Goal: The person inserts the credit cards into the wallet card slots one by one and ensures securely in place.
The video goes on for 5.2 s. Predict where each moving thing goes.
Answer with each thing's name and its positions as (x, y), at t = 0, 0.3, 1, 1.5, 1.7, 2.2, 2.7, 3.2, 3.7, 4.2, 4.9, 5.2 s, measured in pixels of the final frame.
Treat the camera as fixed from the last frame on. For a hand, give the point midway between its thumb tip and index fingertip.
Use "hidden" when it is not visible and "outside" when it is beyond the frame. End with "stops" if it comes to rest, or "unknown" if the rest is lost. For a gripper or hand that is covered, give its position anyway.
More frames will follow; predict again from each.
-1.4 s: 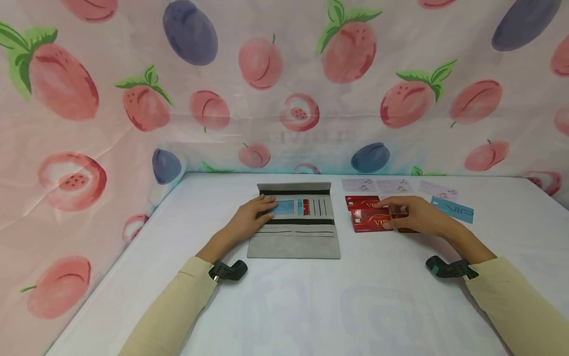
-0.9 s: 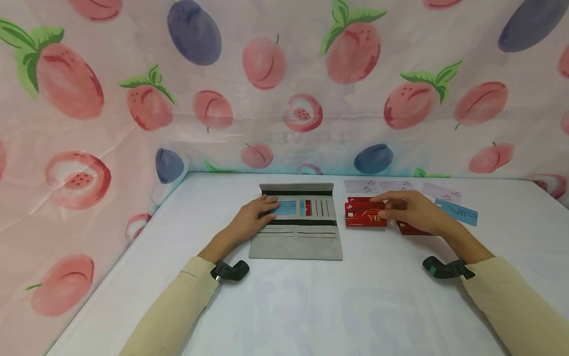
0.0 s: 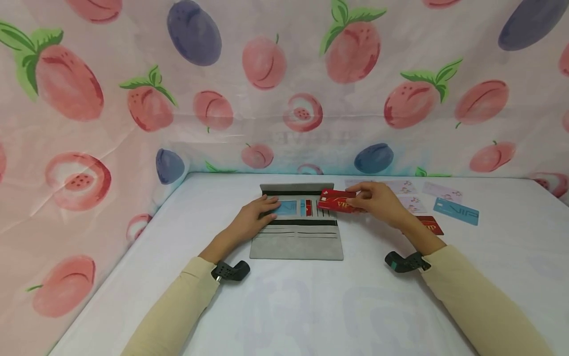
red VIP card: (338, 201) (332, 200) (331, 205) (328, 208) (327, 208) (327, 209) (326, 208) (326, 207) (325, 207) (323, 207) (319, 207) (318, 207)
right hand: (348, 197) (342, 197) (340, 202) (337, 206) (336, 206) (337, 205) (335, 202) (339, 207) (338, 207) (334, 207) (324, 207) (321, 207)

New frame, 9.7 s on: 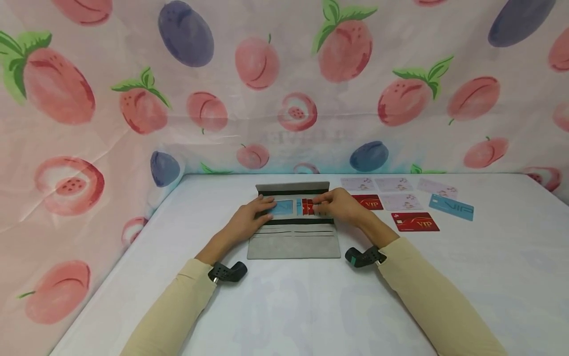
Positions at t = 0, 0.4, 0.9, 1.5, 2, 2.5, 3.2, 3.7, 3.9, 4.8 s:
right hand: (315, 205) (316, 203) (315, 202) (325, 194) (362, 185) (397, 196) (425, 209) (421, 218) stops

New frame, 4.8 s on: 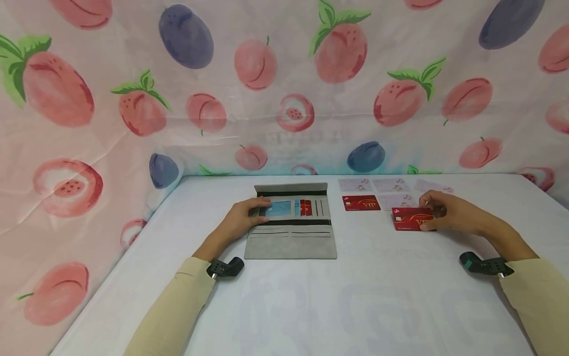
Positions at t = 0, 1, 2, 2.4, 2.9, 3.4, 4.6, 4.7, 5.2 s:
red VIP card: (413, 219) (407, 205) (367, 189) (350, 191) (337, 194) (333, 199) (330, 202) stops
right hand: (420, 217) (418, 200) (378, 183) (361, 184) (347, 188) (342, 193) (342, 199) (342, 199) (344, 203)

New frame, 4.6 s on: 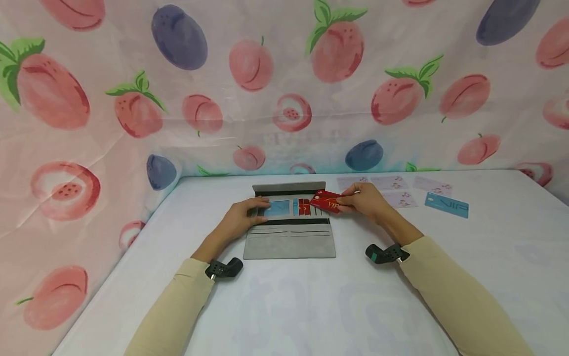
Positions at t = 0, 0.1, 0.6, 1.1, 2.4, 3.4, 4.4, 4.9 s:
red VIP card: (328, 202) (328, 202) (328, 206) (325, 210) (324, 206) (322, 206) (316, 205) (315, 204)
right hand: (340, 198) (340, 198) (342, 203) (335, 207) (330, 202) (333, 205) (324, 204) (319, 204)

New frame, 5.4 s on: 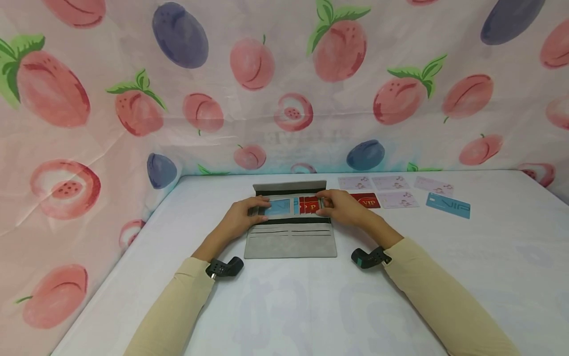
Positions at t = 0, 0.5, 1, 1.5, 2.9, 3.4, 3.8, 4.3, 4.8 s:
right hand: (315, 205) (313, 205) (313, 206) (313, 206) (324, 201) (358, 193) (370, 194) (372, 199) (372, 199)

